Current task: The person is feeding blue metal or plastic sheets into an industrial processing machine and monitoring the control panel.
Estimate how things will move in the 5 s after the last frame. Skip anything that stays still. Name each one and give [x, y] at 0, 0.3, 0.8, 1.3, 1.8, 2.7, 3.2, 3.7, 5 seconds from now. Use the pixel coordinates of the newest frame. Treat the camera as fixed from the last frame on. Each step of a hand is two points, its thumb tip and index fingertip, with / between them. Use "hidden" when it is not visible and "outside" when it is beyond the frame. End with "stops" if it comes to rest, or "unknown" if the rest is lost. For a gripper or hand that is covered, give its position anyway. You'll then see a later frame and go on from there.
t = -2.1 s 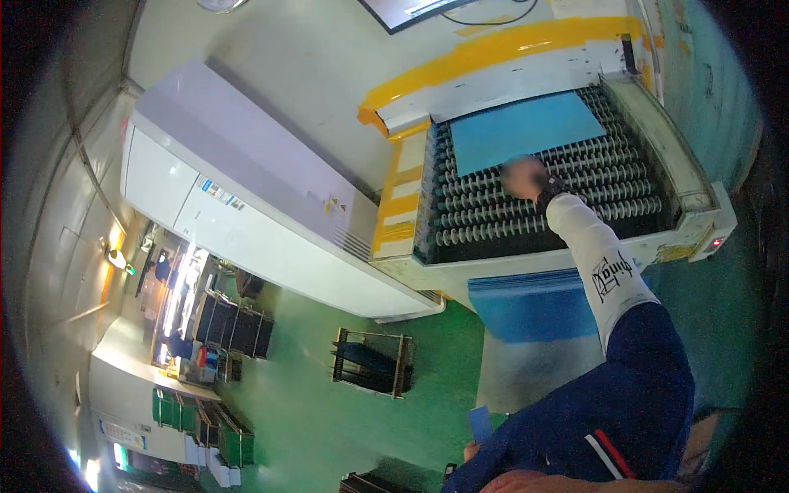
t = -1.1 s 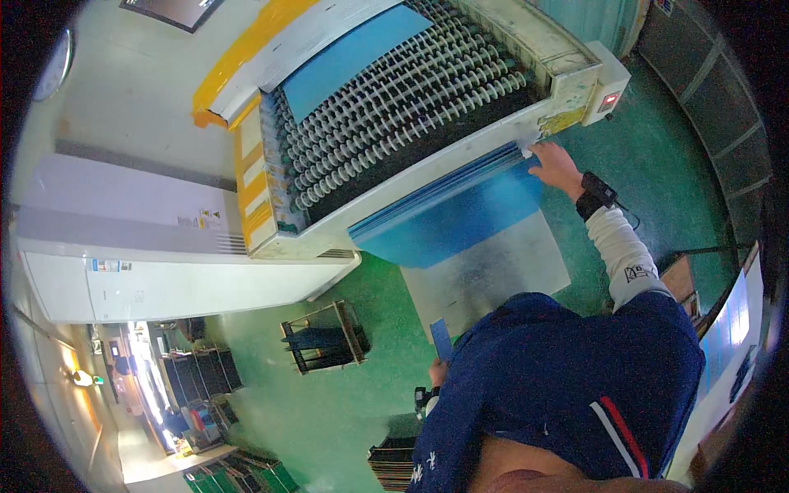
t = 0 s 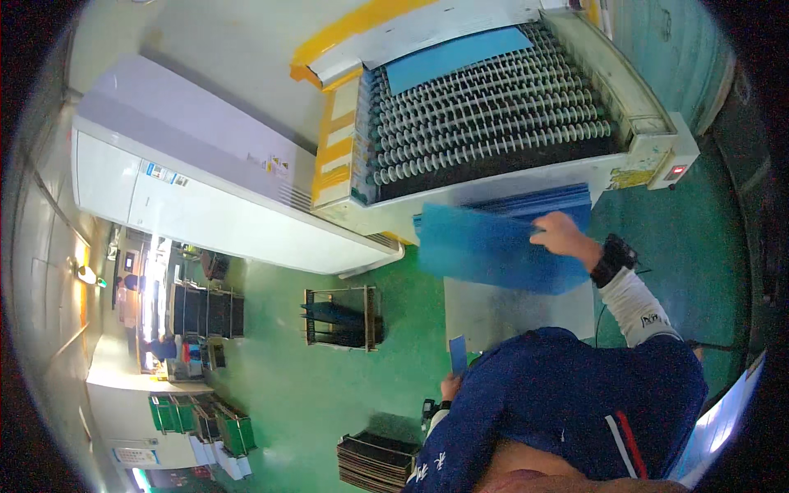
blue sheet: [499, 250] [505, 149] [488, 119] [501, 107] [478, 96] [454, 65] stops
blue sheet: hidden hidden [500, 242] [500, 242] [500, 242] [500, 242] [500, 242] [500, 242] [505, 258]
right hand: [533, 246]/[540, 237] [568, 173]/[563, 167] [528, 151]/[528, 145] [525, 148]/[524, 141] [509, 144]/[502, 153] [501, 153]/[497, 135] [513, 250]/[505, 232] [515, 240]/[508, 223] [510, 266]/[510, 263]

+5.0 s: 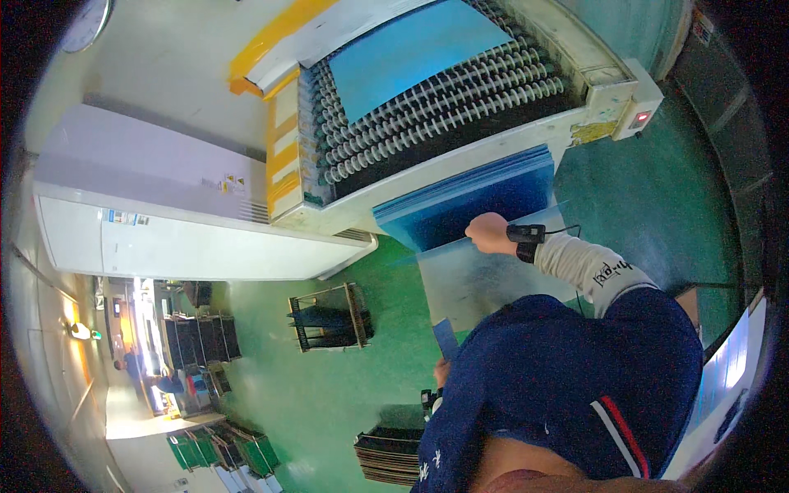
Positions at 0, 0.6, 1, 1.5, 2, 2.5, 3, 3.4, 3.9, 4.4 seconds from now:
blue sheet: [475, 234] [410, 151] [461, 125] [454, 122] [440, 118] [436, 114] [416, 72] stops
right hand: [483, 240]/[482, 237] [501, 161]/[494, 155] [513, 171]/[509, 173] [503, 173]/[502, 179] [484, 168]/[483, 170] [482, 158]/[482, 163] [472, 196]/[475, 186] [476, 206]/[470, 194] [487, 201]/[482, 191] [486, 200]/[480, 191]

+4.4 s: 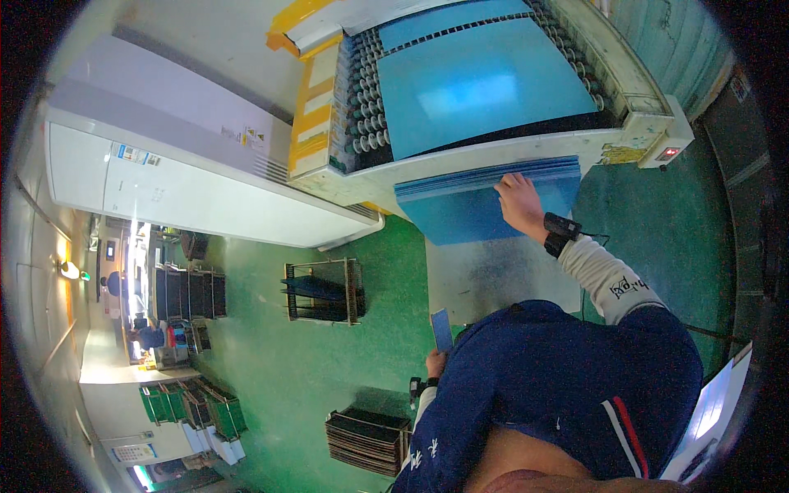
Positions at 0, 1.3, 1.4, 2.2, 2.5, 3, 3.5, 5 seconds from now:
blue sheet: [486, 213] [494, 218] [488, 220] [504, 214] [499, 219] [497, 216] [492, 215] [485, 217]
right hand: [505, 198]/[501, 188] [502, 199]/[499, 195] [501, 200]/[498, 195] [504, 206]/[501, 200] [497, 210]/[499, 207] [496, 211]/[498, 208] [495, 210]/[489, 204] [491, 209]/[486, 202]

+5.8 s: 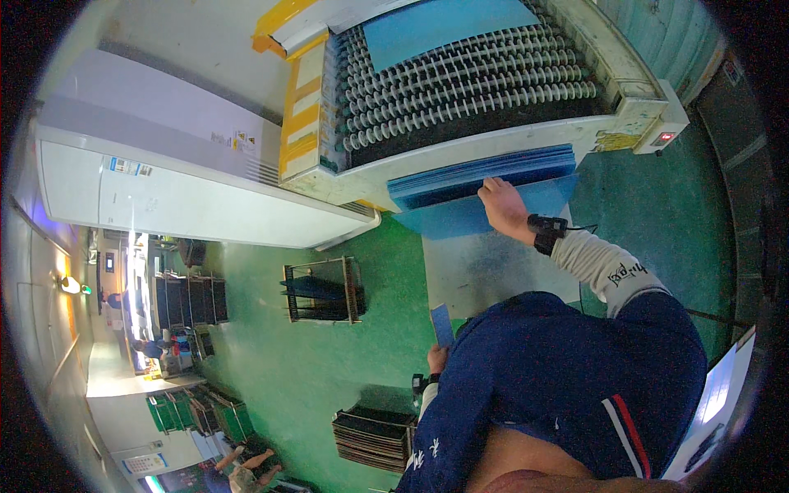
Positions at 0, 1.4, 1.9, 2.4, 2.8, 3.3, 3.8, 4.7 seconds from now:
blue sheet: [485, 211] [482, 222] [479, 223] [447, 123] [445, 103] [463, 83] [471, 67] [464, 42]
right hand: [490, 201]/[489, 198] [485, 219]/[483, 216] [494, 209]/[496, 202] [534, 127]/[526, 127] [489, 130]/[489, 125] [497, 114]/[498, 109] [491, 103]/[491, 96] [494, 194]/[493, 184]

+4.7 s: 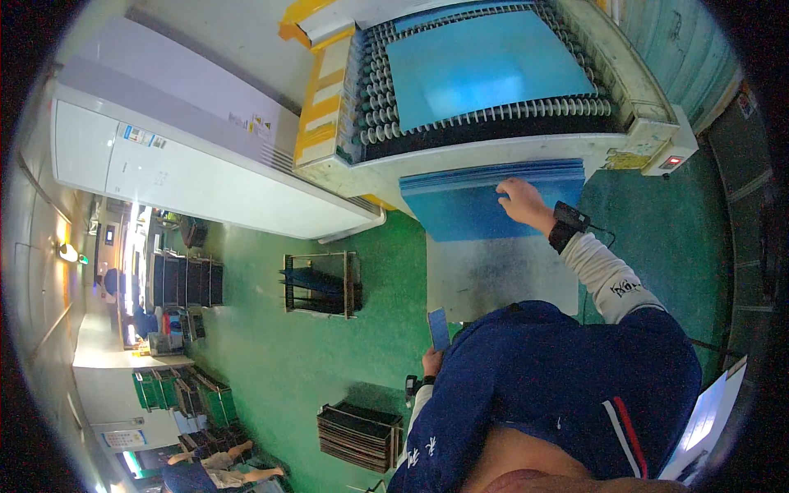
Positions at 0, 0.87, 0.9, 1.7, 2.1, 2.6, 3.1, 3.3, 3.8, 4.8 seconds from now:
blue sheet: [488, 212] [488, 212] [488, 212] [488, 212] [488, 212] [493, 207] [497, 208] [495, 212] [483, 229] [476, 138]
smartphone: [439, 329] [439, 327] [439, 326] [436, 328] [436, 327] [435, 330] [462, 325] [470, 325] [465, 336] [464, 336]
left hand: [442, 349]/[441, 347] [444, 347]/[441, 345] [444, 346]/[441, 344] [438, 348]/[437, 346] [436, 348]/[436, 345] [435, 352]/[436, 347] [453, 346]/[453, 340] [462, 346]/[460, 339] [459, 354]/[458, 348] [457, 360]/[456, 349]
right hand: [504, 200]/[503, 191] [510, 197]/[506, 188] [511, 197]/[507, 189] [559, 185]/[561, 178] [583, 186]/[590, 178] [577, 189]/[584, 181] [576, 187]/[583, 183] [570, 191]/[578, 187] [526, 224]/[527, 221] [548, 174]/[545, 167]

